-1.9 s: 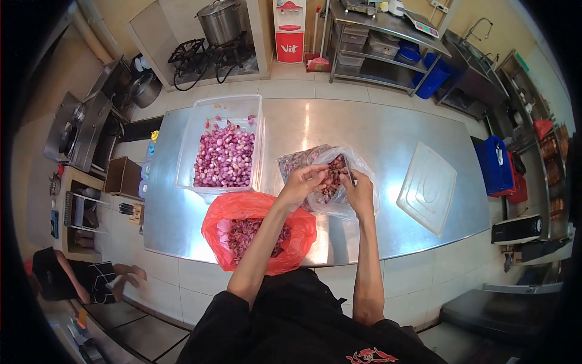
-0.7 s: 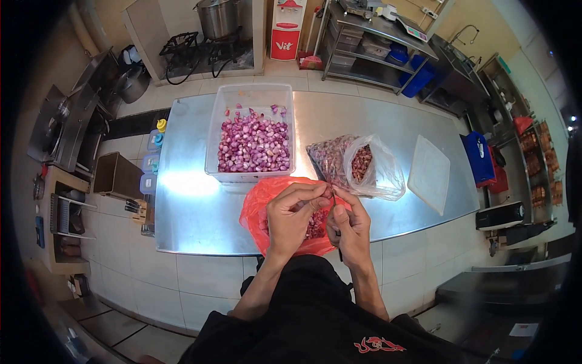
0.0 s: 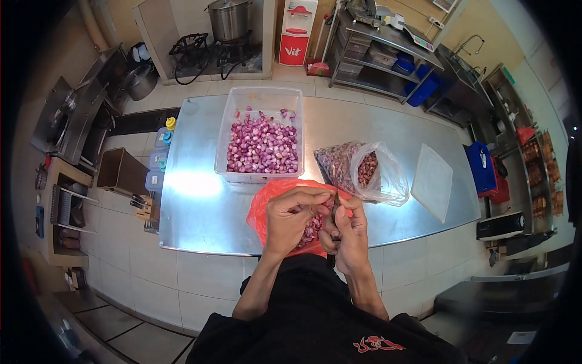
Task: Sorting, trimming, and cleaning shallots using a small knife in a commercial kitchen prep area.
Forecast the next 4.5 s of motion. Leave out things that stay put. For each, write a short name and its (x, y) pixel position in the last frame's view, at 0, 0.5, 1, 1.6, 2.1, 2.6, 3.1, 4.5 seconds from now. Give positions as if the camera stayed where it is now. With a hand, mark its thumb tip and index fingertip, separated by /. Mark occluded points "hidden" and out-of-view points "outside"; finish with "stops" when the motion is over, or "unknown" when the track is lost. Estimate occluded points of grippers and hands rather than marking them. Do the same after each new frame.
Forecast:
small black-handled knife: (336, 222) (332, 221) (341, 217) (340, 217) (331, 226) (321, 221) (316, 221) (319, 226)
purple shallot: (331, 201) (326, 199) (332, 196) (310, 198) (309, 203) (309, 203) (305, 201) (290, 232)
left hand: (322, 204)/(326, 193) (317, 199)/(325, 190) (319, 202)/(324, 189) (302, 198)/(303, 183) (303, 206)/(302, 186) (305, 208)/(299, 185) (304, 211)/(301, 189) (288, 236)/(285, 225)
right hand: (343, 209)/(337, 204) (337, 214)/(333, 209) (343, 206)/(337, 198) (338, 215)/(341, 203) (323, 227)/(317, 209) (324, 227)/(316, 210) (319, 225)/(313, 208) (316, 225)/(311, 219)

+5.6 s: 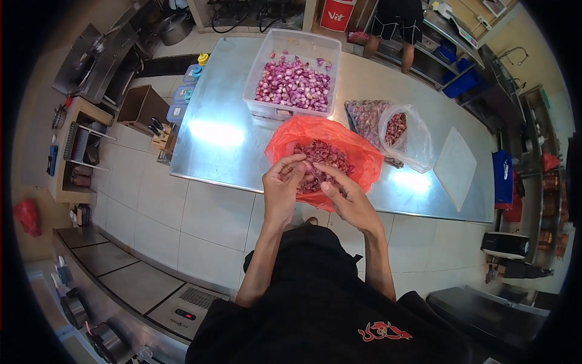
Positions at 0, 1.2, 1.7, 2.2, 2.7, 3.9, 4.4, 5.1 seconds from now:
small black-handled knife: (335, 185) (323, 195) (324, 172) (329, 167) (340, 168) (418, 169) (417, 182) (418, 183)
purple shallot: (307, 167) (302, 163) (301, 163) (302, 166) (305, 119) hidden hidden hidden
left hand: (304, 164)/(305, 157) (304, 171)/(300, 150) (300, 170)/(300, 154) (297, 169)/(298, 157) (302, 127)/(297, 115) (399, 138)/(403, 136) (387, 138)/(387, 137) (382, 125)/(386, 119)
right hand: (324, 185)/(317, 168) (321, 180)/(309, 168) (325, 172)/(318, 160) (328, 169)/(328, 166) (338, 168)/(345, 167) (407, 160)/(422, 161) (413, 176)/(413, 172) (412, 179)/(413, 172)

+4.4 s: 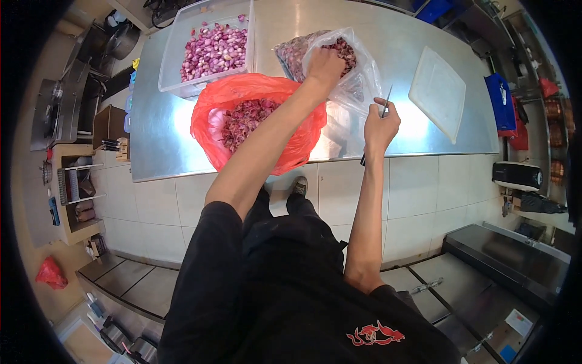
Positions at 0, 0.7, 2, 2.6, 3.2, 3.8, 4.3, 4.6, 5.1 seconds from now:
small black-handled knife: (382, 115) (382, 116) (384, 122) (380, 117) (323, 124) (256, 142) (256, 146) (251, 148) (254, 141)
purple shallot: hidden hidden hidden (343, 54) (283, 102) (240, 131) stops
left hand: (332, 72)/(333, 71) (327, 59)/(331, 51) (350, 56)/(346, 52) (344, 54)/(342, 56) (280, 103)/(285, 99) (233, 134)/(239, 129) (234, 138)/(240, 133) (234, 138)/(239, 130) (228, 136)/(232, 126)
right hand: (374, 109)/(375, 104) (371, 113)/(373, 103) (374, 116)/(376, 108) (371, 112)/(373, 101) (324, 116)/(320, 105) (250, 147)/(247, 131) (248, 148)/(246, 136) (247, 143)/(244, 134) (250, 135)/(249, 123)

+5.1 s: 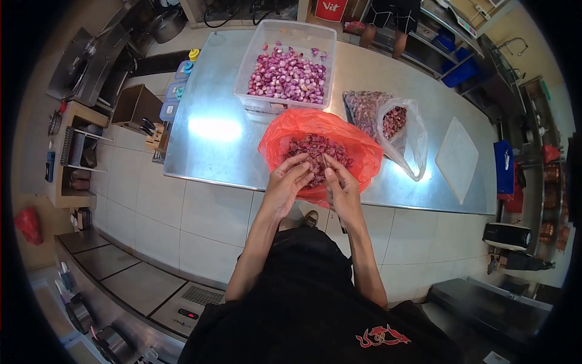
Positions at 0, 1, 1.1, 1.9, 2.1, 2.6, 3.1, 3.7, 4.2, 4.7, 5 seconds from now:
right hand: (329, 171)/(325, 158) (318, 182)/(312, 166) (317, 181)/(312, 166) (327, 174)/(329, 159) (320, 179)/(321, 161) (320, 176)/(316, 161) (320, 174)/(315, 160) (325, 171)/(322, 157) (330, 173)/(332, 169) (318, 180)/(315, 163) (317, 183)/(312, 165)

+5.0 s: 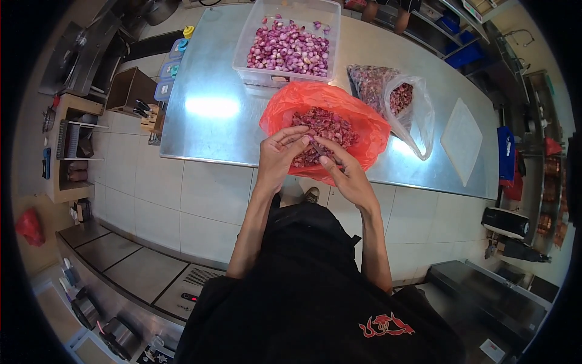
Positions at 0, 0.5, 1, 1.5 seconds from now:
small black-handled knife: (332, 157) (330, 157) (332, 174) (328, 162)

